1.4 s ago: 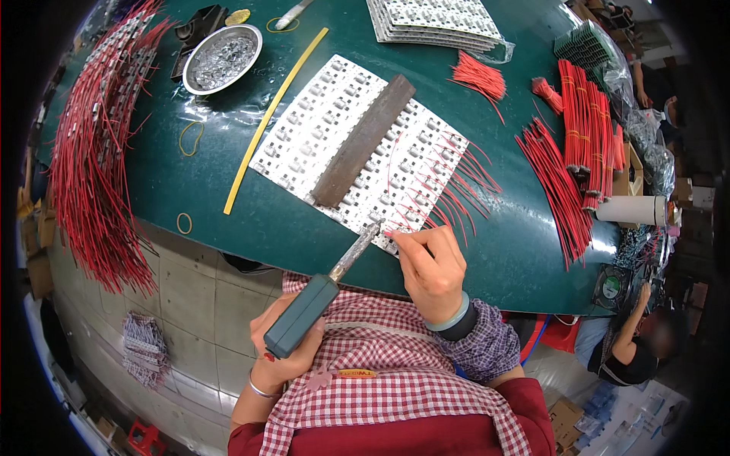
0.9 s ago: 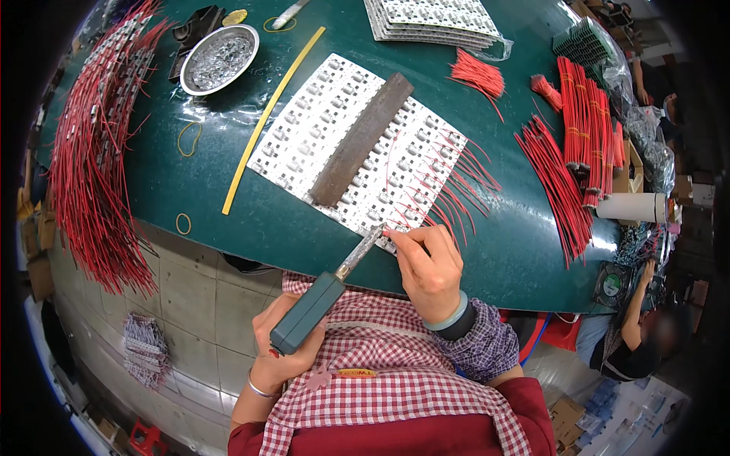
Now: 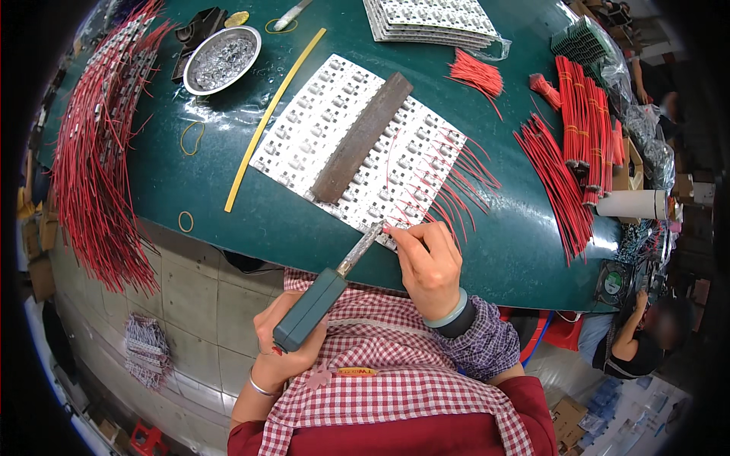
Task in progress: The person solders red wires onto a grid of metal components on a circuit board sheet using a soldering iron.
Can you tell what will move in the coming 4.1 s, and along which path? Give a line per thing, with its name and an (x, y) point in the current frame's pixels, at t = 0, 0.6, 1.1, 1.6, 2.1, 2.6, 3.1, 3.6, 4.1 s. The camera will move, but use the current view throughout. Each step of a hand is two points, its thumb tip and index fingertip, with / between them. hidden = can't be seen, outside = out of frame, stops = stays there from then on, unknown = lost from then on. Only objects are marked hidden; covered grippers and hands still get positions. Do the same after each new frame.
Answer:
soldering iron with teal handle: (328, 284) (319, 288) (316, 291) (318, 294) (321, 295) (312, 298) stops
short red wire: (388, 228) (388, 229) (386, 236) (385, 236) (385, 237) (385, 237) (380, 243) stops
left hand: (319, 317)/(316, 301) (316, 323)/(309, 304) (314, 328)/(307, 308) (316, 328)/(309, 311) (316, 328)/(311, 316) (310, 332)/(305, 316) (310, 333)/(305, 317) stops
right hand: (401, 242)/(397, 229) (401, 242)/(397, 229) (401, 246)/(398, 235) (402, 245)/(395, 237) (405, 247)/(394, 235) (403, 246)/(393, 236) (393, 254)/(389, 244) stops

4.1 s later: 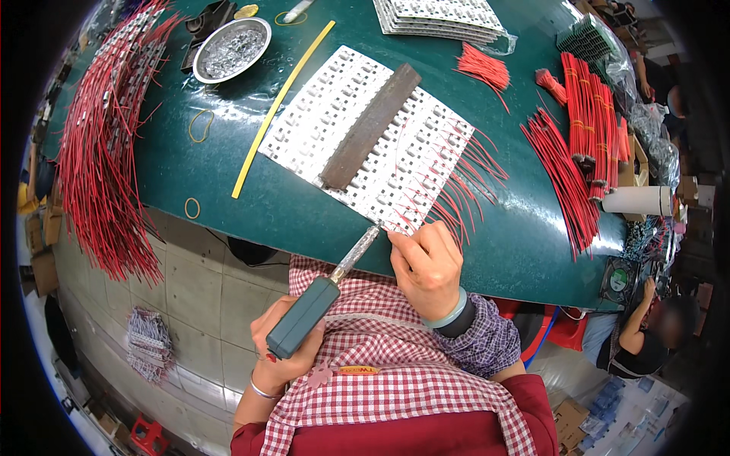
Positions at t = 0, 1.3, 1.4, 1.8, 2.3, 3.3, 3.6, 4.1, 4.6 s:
soldering iron with teal handle: (323, 290) (295, 281) (293, 280) (289, 276) (290, 272) (308, 278) stops
short red wire: (388, 231) (404, 248) (404, 248) (404, 248) (404, 248) hidden hidden hidden hidden
short red wire: hidden (444, 277) (449, 258) (397, 217) (388, 215) (375, 210) stops
left hand: (319, 322)/(314, 311) (301, 319)/(290, 297) (300, 320)/(288, 297) (298, 318)/(286, 295) (298, 311)/(287, 290) (310, 314)/(303, 300) (310, 312)/(305, 298) stops
right hand: (399, 245)/(396, 234) (457, 284)/(458, 276) (463, 269)/(464, 259) (406, 217)/(408, 216) (400, 219)/(400, 213) (390, 223)/(389, 213) (389, 221)/(388, 215) (393, 221)/(387, 213) (394, 224)/(391, 221)

